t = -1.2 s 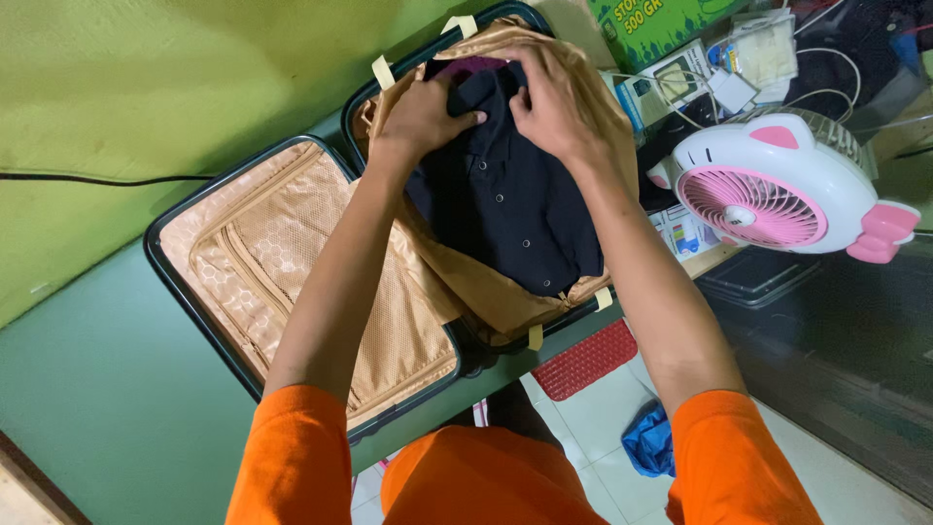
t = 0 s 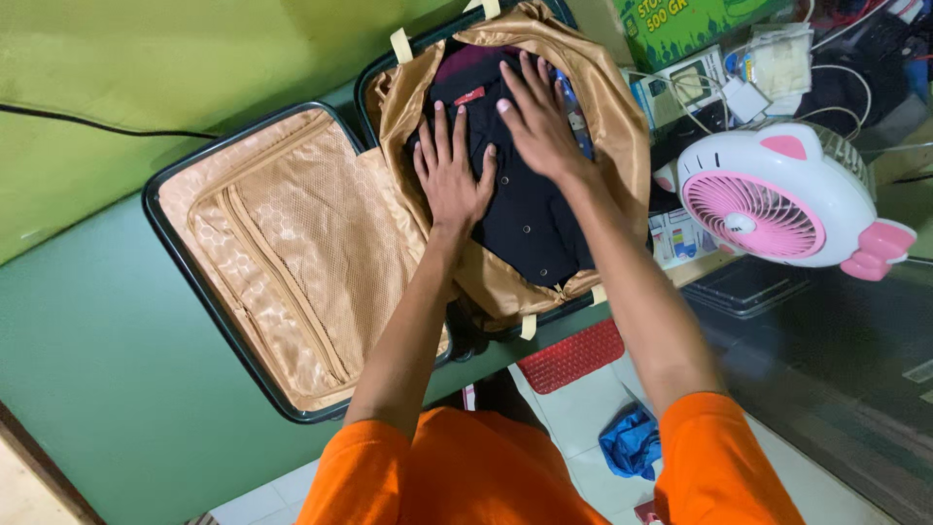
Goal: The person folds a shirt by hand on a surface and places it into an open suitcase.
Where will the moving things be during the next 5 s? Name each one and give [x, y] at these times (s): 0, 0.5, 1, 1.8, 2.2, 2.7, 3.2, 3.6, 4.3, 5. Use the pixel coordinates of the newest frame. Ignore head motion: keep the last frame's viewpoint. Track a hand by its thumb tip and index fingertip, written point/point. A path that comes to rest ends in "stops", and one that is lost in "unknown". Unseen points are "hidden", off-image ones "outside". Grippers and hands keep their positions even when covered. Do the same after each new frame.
black button-up shirt: [507, 168] [503, 157] [492, 152] [492, 169] [493, 159] stops
tan satin suitcase lining flap: [612, 124] [612, 124] [613, 140] [596, 148] [578, 142] [576, 143] [569, 104] stops
left hand: [490, 148]/[458, 109] [485, 149]/[455, 109] [537, 209]/[533, 176] [588, 276]/[602, 253] [578, 275]/[594, 245] [527, 314]/[523, 281] [517, 318]/[515, 292] [517, 328]/[514, 306] [492, 368]/[493, 350] [393, 449]/[386, 428]
right hand: [503, 107]/[507, 63] [518, 223]/[529, 181] [599, 228]/[599, 202] [617, 280]/[633, 274] [583, 274]/[596, 270] [557, 296]/[559, 277] [527, 298]/[522, 265] [524, 297]/[517, 271] [506, 282]/[489, 269] [456, 349]/[451, 338]

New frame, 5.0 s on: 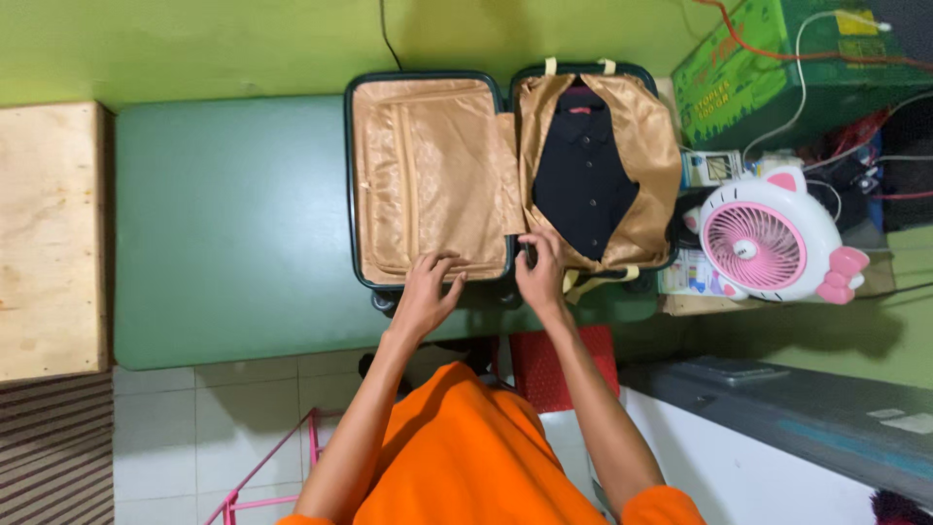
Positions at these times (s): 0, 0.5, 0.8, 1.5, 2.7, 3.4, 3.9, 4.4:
left hand: [464, 279]/[465, 263] [336, 278]/[335, 266] [262, 286]/[265, 274] [107, 346]/[115, 334] [13, 370]/[21, 362] outside outside outside
right hand: [523, 252]/[525, 238] [418, 263]/[417, 257] [349, 267]/[347, 261] [187, 311]/[185, 309] [89, 313]/[89, 312] [24, 291]/[23, 292] outside outside

